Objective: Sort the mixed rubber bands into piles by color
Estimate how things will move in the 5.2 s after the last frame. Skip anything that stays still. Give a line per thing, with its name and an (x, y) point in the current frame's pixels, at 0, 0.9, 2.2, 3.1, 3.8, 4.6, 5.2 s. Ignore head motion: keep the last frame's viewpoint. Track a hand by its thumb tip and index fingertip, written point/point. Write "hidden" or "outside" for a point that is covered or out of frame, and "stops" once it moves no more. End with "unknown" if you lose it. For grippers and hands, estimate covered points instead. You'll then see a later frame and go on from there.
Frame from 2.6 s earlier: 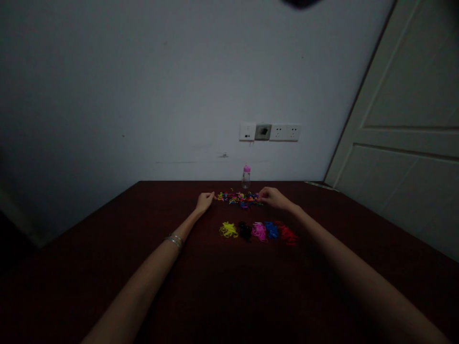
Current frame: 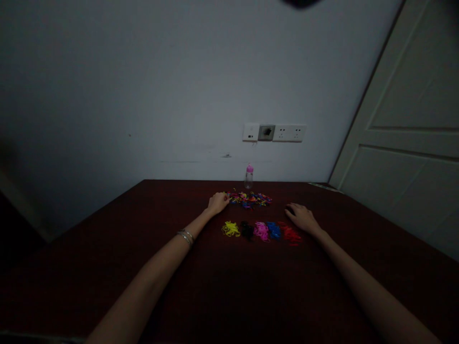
pink rubber band: hidden hidden hidden hidden hidden (270, 198) (258, 201)
left hand: (229, 200)/(229, 201) (225, 222)/(228, 224) (208, 198)/(211, 197) stops
right hand: (286, 210)/(286, 206) (286, 210)/(286, 206) (287, 208)/(284, 206) (269, 204)/(268, 203) (269, 203)/(269, 204) (272, 197)/(271, 201) (259, 198)/(260, 201)

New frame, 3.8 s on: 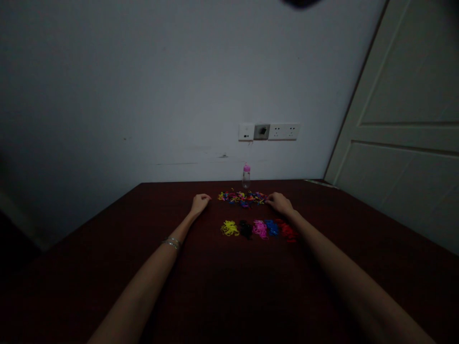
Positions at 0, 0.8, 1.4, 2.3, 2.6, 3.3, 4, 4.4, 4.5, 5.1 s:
pink rubber band: hidden (268, 197) (256, 200) (254, 218) (253, 223) (255, 223) (256, 220) hidden hidden hidden
right hand: (267, 201)/(267, 202) (269, 196)/(269, 200) (256, 197)/(258, 199) (254, 218)/(256, 224) (256, 221)/(256, 230) (256, 220)/(256, 229) (257, 212)/(256, 221) (286, 203)/(284, 203) (292, 206)/(290, 205) (295, 210)/(294, 205)

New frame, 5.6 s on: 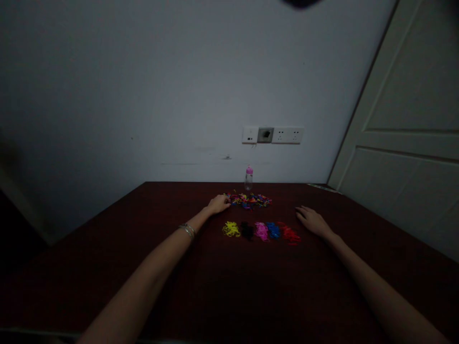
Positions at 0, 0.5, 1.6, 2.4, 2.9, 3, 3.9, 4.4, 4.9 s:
red rubber band: hidden hidden hidden hidden hidden hidden (271, 202) (273, 201) (282, 211)
left hand: (230, 205)/(230, 204) (230, 204)/(231, 205) (265, 220)/(268, 222) (218, 191)/(219, 197) (210, 192)/(213, 197) stops
right hand: (297, 213)/(296, 209) (297, 213)/(296, 209) (296, 212)/(295, 208) (297, 213)/(296, 208) (297, 213)/(296, 209) (295, 212)/(292, 209) (272, 203)/(272, 204) (276, 200)/(276, 202) (282, 211)/(283, 212)

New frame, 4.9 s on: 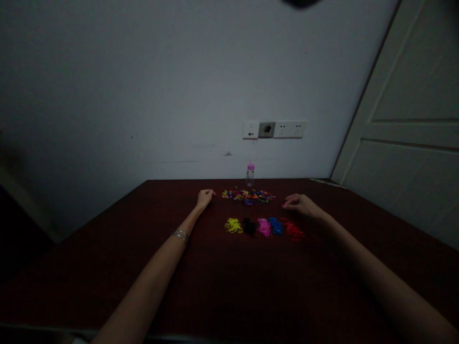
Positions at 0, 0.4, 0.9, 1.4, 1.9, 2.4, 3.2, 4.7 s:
red rubber band: (284, 206) (288, 220) hidden hidden hidden hidden hidden hidden
yellow rubber band: hidden hidden hidden hidden (224, 193) (229, 204) hidden hidden
left hand: (213, 190)/(215, 195) (213, 191)/(216, 196) (222, 196)/(223, 196) (226, 196)/(227, 196) (225, 192)/(225, 192) (229, 202)/(229, 203) (226, 203)/(226, 206) (218, 195)/(222, 198)
right hand: (285, 206)/(285, 208) (287, 218)/(287, 220) (291, 209)/(286, 206) (291, 209)/(287, 206) (291, 209)/(287, 206) (291, 209)/(287, 207) (291, 210)/(287, 208) (272, 205)/(267, 203)

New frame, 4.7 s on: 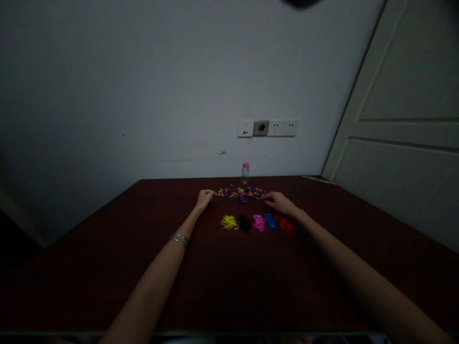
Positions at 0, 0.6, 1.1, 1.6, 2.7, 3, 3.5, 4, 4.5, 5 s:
blue rubber band: hidden hidden hidden hidden hidden hidden hidden hidden (243, 200) (255, 205)
left hand: (214, 193)/(217, 196) (215, 194)/(218, 197) (215, 194)/(218, 197) (215, 194)/(218, 197) (215, 194)/(218, 197) (215, 193)/(218, 196) (235, 199)/(235, 197) (244, 204)/(244, 201) (240, 201)/(242, 203) (254, 205)/(255, 206)
right hand: (266, 202)/(262, 200) (259, 199)/(260, 201) (259, 197)/(259, 198) (268, 198)/(267, 201) (282, 202)/(279, 202) (287, 204)/(283, 201) stops

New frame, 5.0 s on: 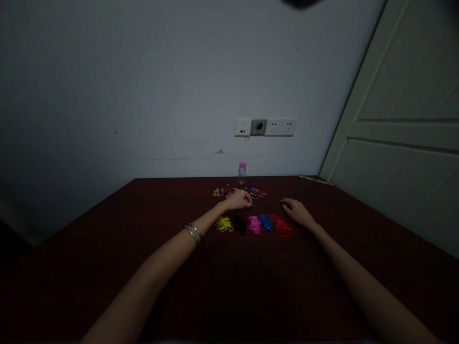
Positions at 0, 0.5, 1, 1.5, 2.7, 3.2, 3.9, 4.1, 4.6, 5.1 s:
blue rubber band: (252, 205) (261, 214) hidden hidden hidden hidden hidden hidden hidden hidden
black rubber band: hidden hidden hidden hidden (264, 194) (253, 193) hidden hidden hidden hidden
left hand: (250, 205)/(251, 207) (257, 213)/(259, 214) (233, 186)/(232, 192) (210, 188)/(212, 194) (211, 190)/(212, 196) (212, 190)/(213, 196) (212, 190)/(213, 197) (212, 189)/(213, 195) (235, 199)/(232, 199) (234, 202)/(234, 203)
right hand: (283, 205)/(279, 202) (283, 206)/(279, 202) (283, 205)/(279, 202) (283, 206)/(280, 202) (265, 197)/(265, 197) (254, 196)/(254, 198) (236, 210)/(234, 207) (259, 194)/(257, 193) (285, 200)/(282, 200) (286, 201)/(282, 200)

